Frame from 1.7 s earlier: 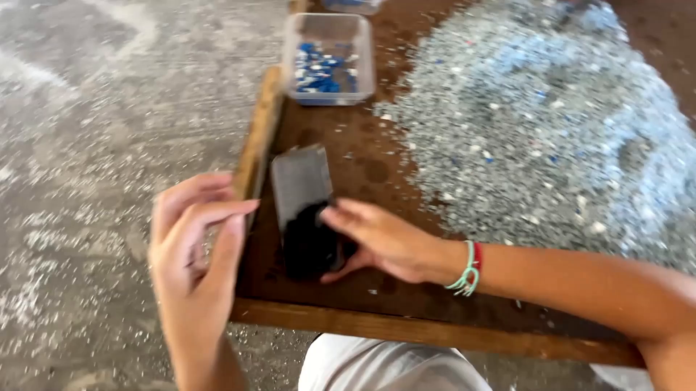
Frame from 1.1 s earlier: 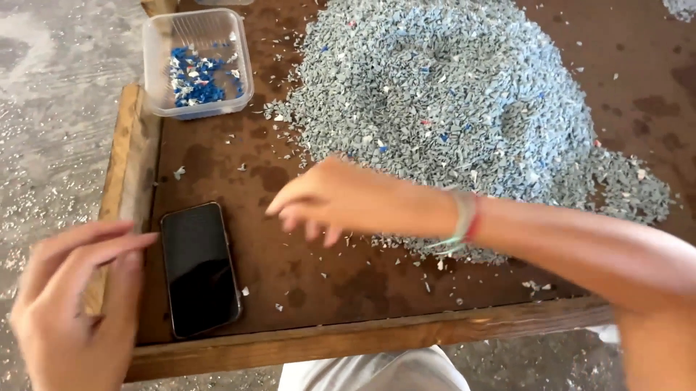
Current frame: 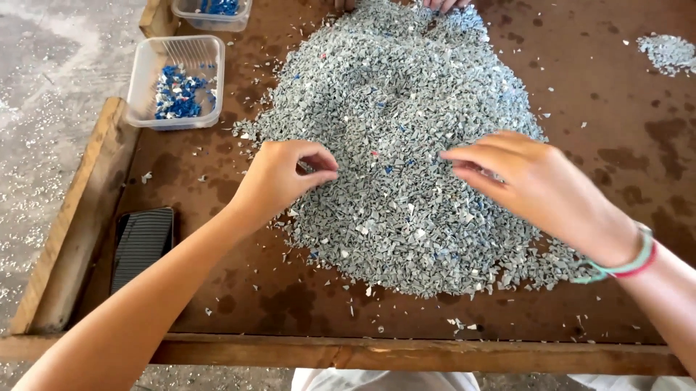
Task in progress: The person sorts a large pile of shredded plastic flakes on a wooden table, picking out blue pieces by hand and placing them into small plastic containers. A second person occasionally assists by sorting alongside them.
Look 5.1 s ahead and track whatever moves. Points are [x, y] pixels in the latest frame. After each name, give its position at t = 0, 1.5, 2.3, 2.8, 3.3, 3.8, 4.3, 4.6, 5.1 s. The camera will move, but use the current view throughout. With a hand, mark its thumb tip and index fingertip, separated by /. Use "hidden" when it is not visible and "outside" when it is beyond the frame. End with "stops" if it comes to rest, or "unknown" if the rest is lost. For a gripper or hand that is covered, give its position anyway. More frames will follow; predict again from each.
left hand: [335, 176]/[336, 173] [350, 193]/[360, 176] [300, 124]/[311, 131] unknown
right hand: [461, 182]/[448, 159] [377, 182]/[377, 174] [371, 170]/[382, 160] [474, 158]/[463, 140] [521, 138]/[508, 132] [499, 169]/[493, 169] [498, 169]/[492, 170] [494, 172]/[489, 172] [489, 176]/[484, 178]

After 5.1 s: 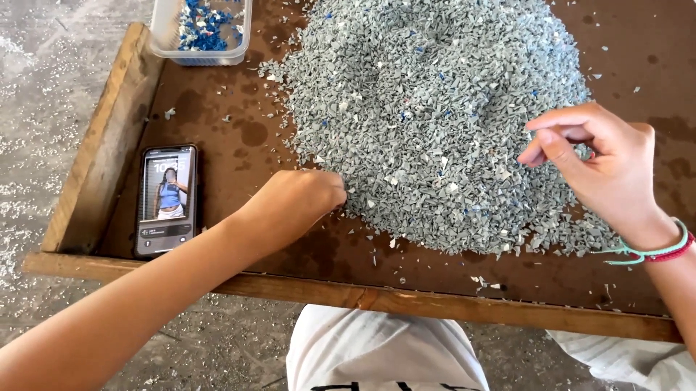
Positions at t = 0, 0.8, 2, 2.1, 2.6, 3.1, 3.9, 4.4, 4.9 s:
left hand: [298, 201]/[315, 212] [330, 170]/[333, 164] [264, 82]/[283, 88] [301, 117]/[313, 117] [324, 129]/[328, 120] [344, 128]/[331, 125] [257, 21]/[260, 18] [284, 31]/[292, 38] [447, 201]/[448, 211]
right hand: [541, 128]/[535, 130] [521, 143]/[514, 142] [648, 177]/[638, 172] [652, 182]/[643, 175] [643, 179]/[632, 170] [580, 184]/[569, 154] [532, 169]/[531, 154] [686, 106]/[666, 98] [542, 172]/[538, 168]

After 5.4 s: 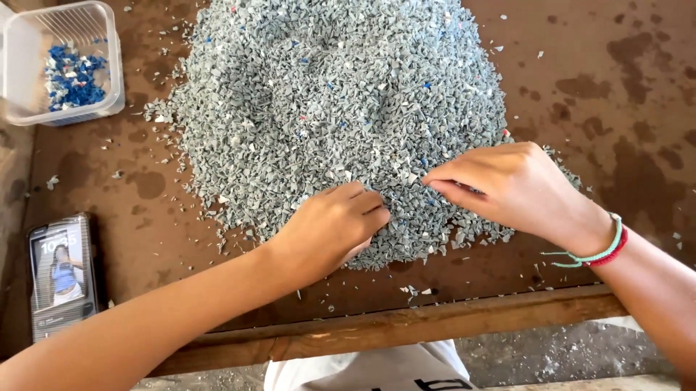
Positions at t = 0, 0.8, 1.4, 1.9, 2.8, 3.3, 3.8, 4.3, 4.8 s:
left hand: [363, 224]/[369, 228] [371, 190]/[372, 184] [350, 180]/[363, 181] [260, 92]/[269, 94] [132, 36]/[138, 50] [223, 73]/[222, 80] [412, 151]/[414, 162] [409, 175]/[405, 163] [409, 159]/[411, 160]
right hand: [435, 186]/[436, 184] [440, 173]/[434, 172] [627, 6]/outside [417, 146]/[372, 121] [434, 97]/[427, 88] [432, 95]/[426, 88] [483, 77]/[491, 67] [548, 69]/[543, 64] [485, 131]/[478, 124]

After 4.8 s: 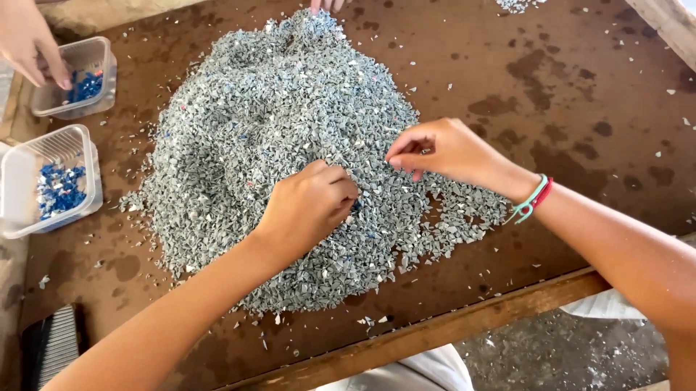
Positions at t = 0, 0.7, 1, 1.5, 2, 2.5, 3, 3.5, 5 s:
left hand: [344, 199]/[346, 200] [349, 208]/[352, 199] [289, 194]/[288, 183] [228, 231]/[242, 221] [257, 266]/[271, 257] [257, 252]/[267, 241] [266, 263]/[277, 253] [286, 285]/[297, 281] [25, 199]/[35, 195]
right hand: [393, 164]/[390, 159] [389, 172]/[385, 168] [389, 172]/[384, 167] [325, 215]/[318, 209] [335, 213]/[327, 205] [328, 215]/[326, 206] [328, 214]/[326, 208] [336, 215]/[337, 211] [47, 175]/[39, 173]

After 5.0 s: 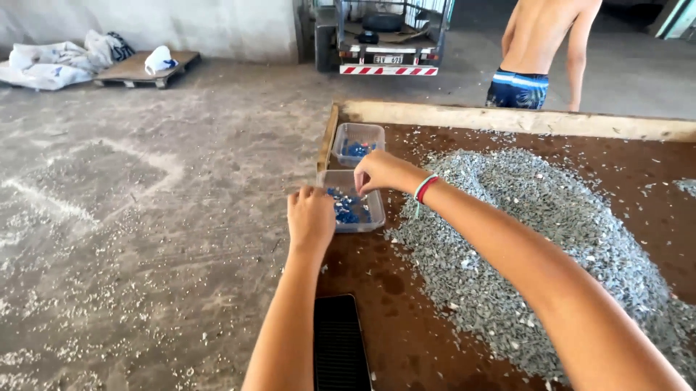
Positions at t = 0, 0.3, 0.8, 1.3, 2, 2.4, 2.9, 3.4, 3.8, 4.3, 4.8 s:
left hand: [324, 206]/[329, 206] [326, 207]/[329, 207] [305, 195]/[297, 199] [308, 195]/[300, 204] [306, 206]/[299, 220] [467, 255]/[469, 248] [509, 282]/[507, 270] [537, 276]/[534, 270] [525, 275]/[521, 271] [518, 282]/[512, 272] [551, 281]/[556, 286]
right hand: [358, 197]/[355, 193] [374, 192]/[371, 195] [418, 204]/[414, 202] [405, 181]/[401, 183] [463, 213]/[467, 212] [608, 250]/[618, 248] outside [692, 307]/[691, 304] [688, 324]/outside [666, 328]/[695, 328] [682, 332]/outside

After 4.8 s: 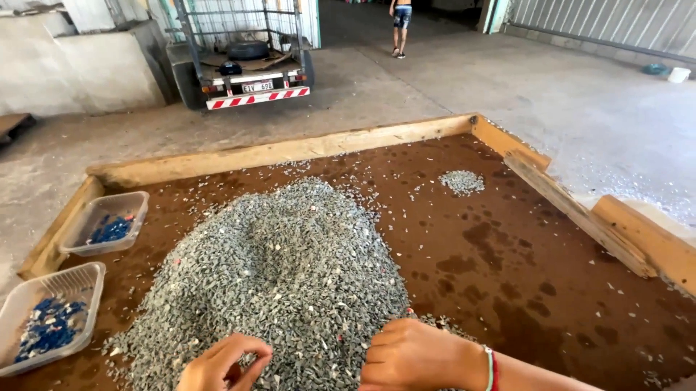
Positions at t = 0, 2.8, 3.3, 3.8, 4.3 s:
left hand: [268, 353]/[273, 358] outside [407, 310]/[409, 306] [402, 305]/[398, 303] [449, 299]/[447, 302]
right hand: [354, 389]/[389, 372] [452, 327]/[453, 321] [476, 289]/[469, 284] [474, 290]/[467, 283] [468, 304]/[465, 300]

